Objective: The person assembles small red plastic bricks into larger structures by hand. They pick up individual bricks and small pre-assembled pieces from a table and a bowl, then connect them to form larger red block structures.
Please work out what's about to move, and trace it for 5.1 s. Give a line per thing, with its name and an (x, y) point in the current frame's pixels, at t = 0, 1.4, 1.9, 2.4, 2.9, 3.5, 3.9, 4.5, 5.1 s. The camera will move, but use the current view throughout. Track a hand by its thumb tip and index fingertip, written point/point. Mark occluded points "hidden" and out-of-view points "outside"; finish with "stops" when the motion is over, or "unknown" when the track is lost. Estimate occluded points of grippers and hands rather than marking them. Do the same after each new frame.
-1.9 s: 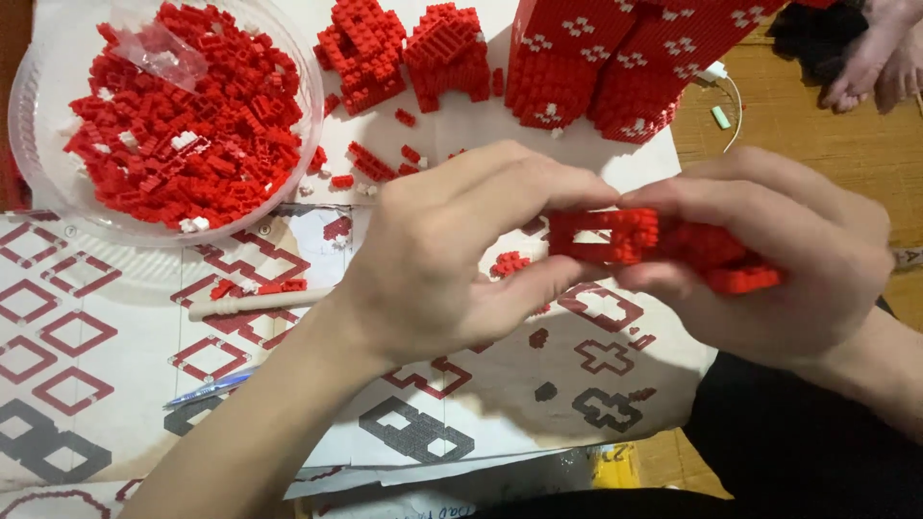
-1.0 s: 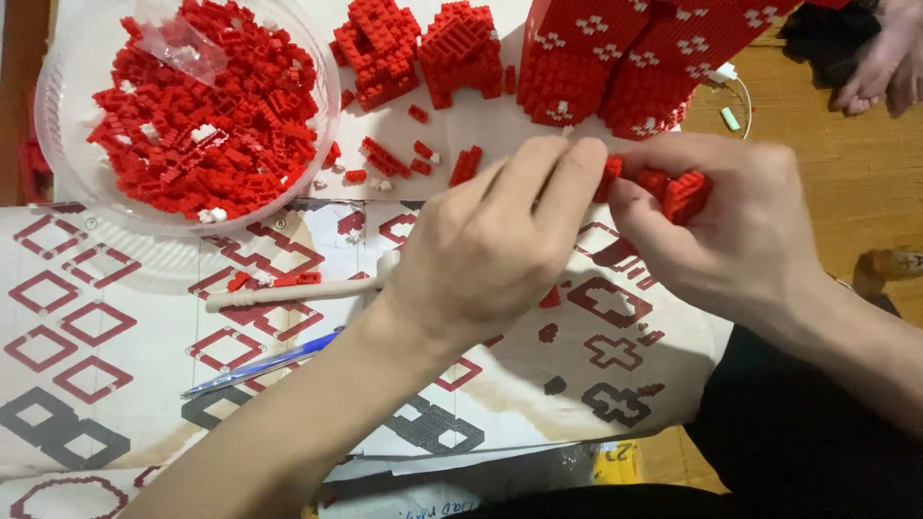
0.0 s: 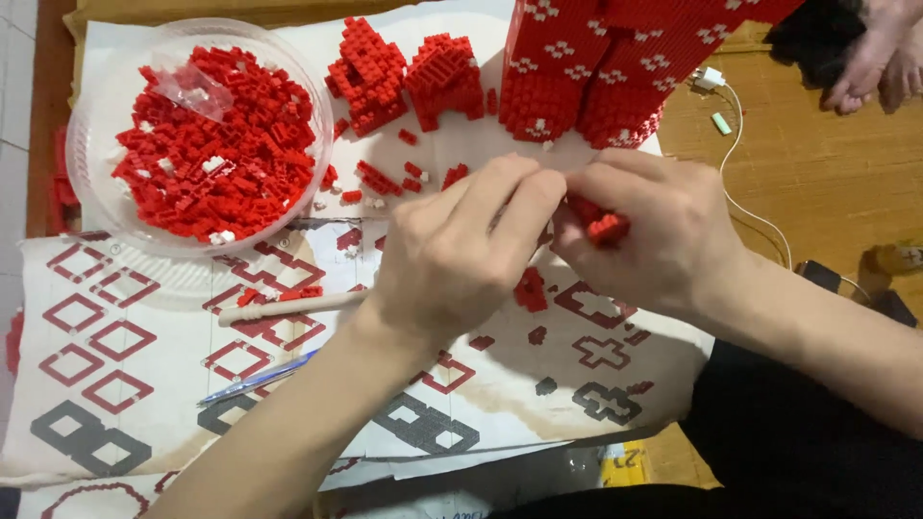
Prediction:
small red brick assembly: (606, 228) (694, 216) (687, 219) (675, 260) (674, 273) (651, 234) (587, 269) (628, 243) (637, 263)
red rectangular brick frame: hidden (545, 220) (515, 198) (481, 172) (481, 172) (492, 164) (496, 162) (480, 184) (480, 184)
wide red brick frame: (580, 208) (602, 239) (593, 250) (602, 250) (601, 303) (526, 230) (522, 243) (525, 256) (525, 256)
red slotted brick frame: hidden (629, 221) (629, 213) (629, 243) (629, 277) (575, 251) (576, 248) (577, 243) (581, 231)
narrow red brick frame: hidden hidden hidden hidden hidden hidden (467, 278) (487, 235) (482, 235)
left hand: (584, 207)/(547, 189) (555, 270)/(564, 173) (584, 269)/(589, 209) (609, 270)/(589, 271) (587, 290)/(583, 290) (522, 260)/(495, 218) (447, 173)/(469, 168) (465, 282)/(498, 223) (465, 279)/(449, 230)
right hand: (568, 207)/(566, 206) (618, 295)/(599, 181) (613, 251)/(590, 182) (616, 296)/(609, 218) (619, 329)/(631, 269) (601, 249)/(590, 211) (561, 256)/(533, 222) (578, 312)/(579, 199) (574, 276)/(567, 218)

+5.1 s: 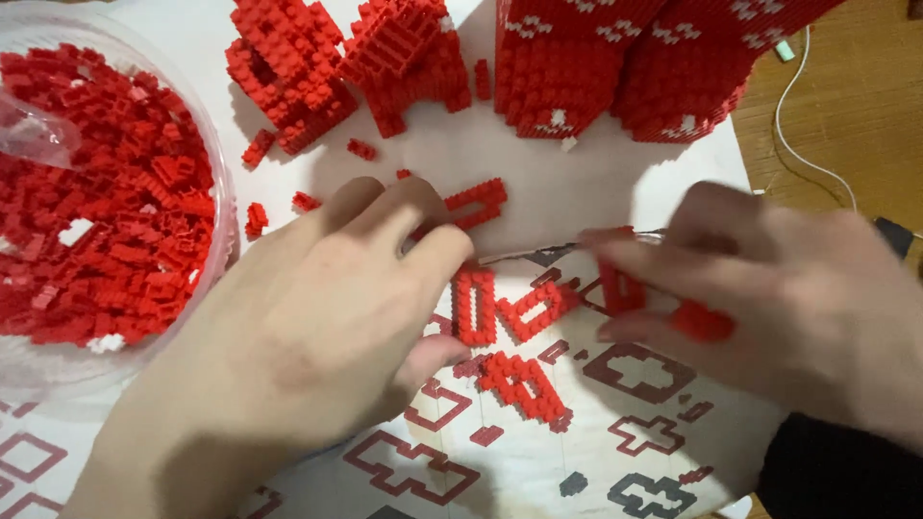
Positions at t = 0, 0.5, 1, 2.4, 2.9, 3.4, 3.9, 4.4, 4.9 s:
small red brick assembly: (702, 320) (663, 350) (657, 323) (811, 325) (841, 313) (870, 301) (867, 290) (760, 341) (780, 335)
red rectangular brick frame: (470, 205) (470, 205) (481, 215) (561, 298) (568, 305) (570, 303) (574, 316) hidden hidden
wide red brick frame: (537, 310) (537, 310) (587, 288) (638, 284) (651, 283) (664, 282) (685, 295) (630, 397) (690, 302)
narrow red brick frame: (473, 306) (466, 326) stops
left hand: (455, 347)/(430, 278) (445, 365)/(417, 278) (404, 219)/(416, 230) (543, 328)/(564, 206) (534, 316)/(575, 225) (534, 333)/(582, 237) (525, 356)/(580, 252) (534, 399)/(596, 299) (515, 430)/(564, 326)
right hand: (606, 328)/(597, 250) (567, 373)/(600, 249) (607, 309)/(593, 238) (632, 327)/(658, 235) unknown

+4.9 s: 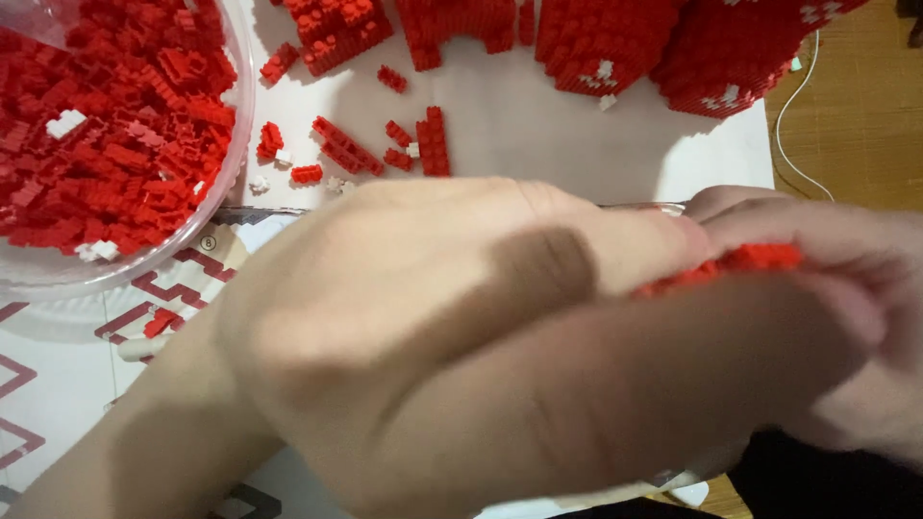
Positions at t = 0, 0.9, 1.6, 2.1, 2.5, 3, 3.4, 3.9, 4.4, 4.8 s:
small red brick assembly: (816, 299) (856, 289) (857, 312) (860, 286) (871, 322) (871, 462) hidden hidden hidden hidden
red rectangular brick frame: hidden hidden hidden hidden hidden hidden (576, 271) (619, 285) (669, 301) (728, 336)
wide red brick frame: (721, 267) (689, 325) (684, 349) (694, 304) (717, 261) (728, 331) (738, 354) (767, 268) (809, 281) (787, 295)
left hand: (531, 382)/(617, 266) (501, 383)/(585, 237) (505, 386)/(592, 224) (705, 318)/(703, 286) (667, 271)/(658, 260) (672, 310)/(755, 350) (679, 423)/(734, 188) (494, 266)/(509, 288) (662, 373)/(679, 311) (706, 388)/(694, 357)
right hand: (699, 238)/(680, 314) (771, 276)/(690, 284) (741, 331)/(746, 376) (753, 353)/(687, 264) (704, 284)/(681, 264) (771, 320)/(757, 285) (787, 368)/(824, 354) (763, 346)/(786, 342) (799, 391)/(779, 344) (777, 437)/(788, 406)

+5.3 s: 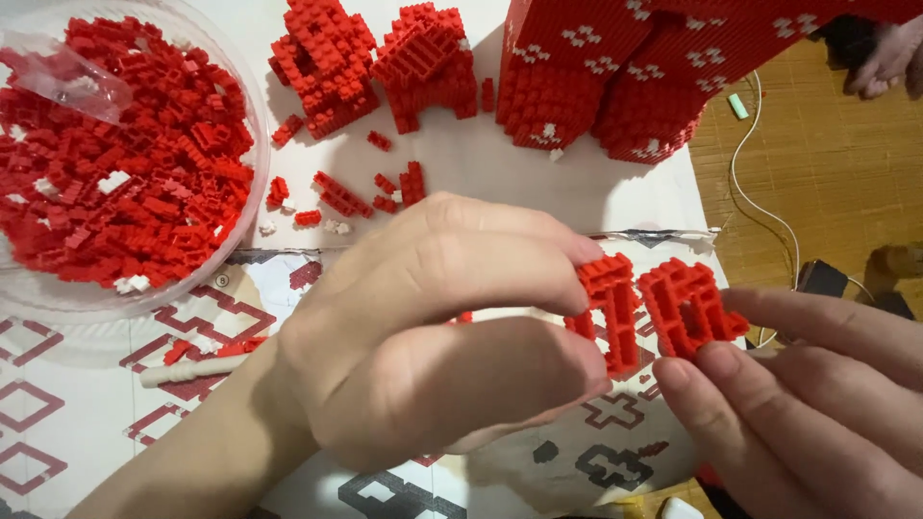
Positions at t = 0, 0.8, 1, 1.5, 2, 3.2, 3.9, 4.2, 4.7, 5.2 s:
small red brick assembly: hidden hidden hidden (779, 291) (718, 283) (628, 202) (646, 233) (651, 274) outside hidden
red rectangular brick frame: (609, 314) (613, 319) (499, 330) (480, 294) (480, 294) (480, 294) (480, 294) (480, 294) hidden hidden
wide red brick frame: (688, 307) (689, 325) (693, 336) (632, 286) (588, 248) (548, 186) (537, 170) (531, 207) hidden hidden
left hand: (597, 362)/(581, 325) (585, 373)/(592, 330) (466, 344)/(526, 299) (611, 312)/(616, 251) (565, 251)/(546, 211) (542, 210)/(548, 195) (536, 182)/(530, 167) (533, 230)/(509, 212) unknown
right hand: (681, 381)/(678, 375) (660, 373)/(711, 384) (679, 382)/(724, 390) (628, 323)/(686, 272) (591, 289)/(598, 248) (560, 225)/(553, 178) (555, 168)/(555, 157) (546, 209)/(561, 192) outside outside

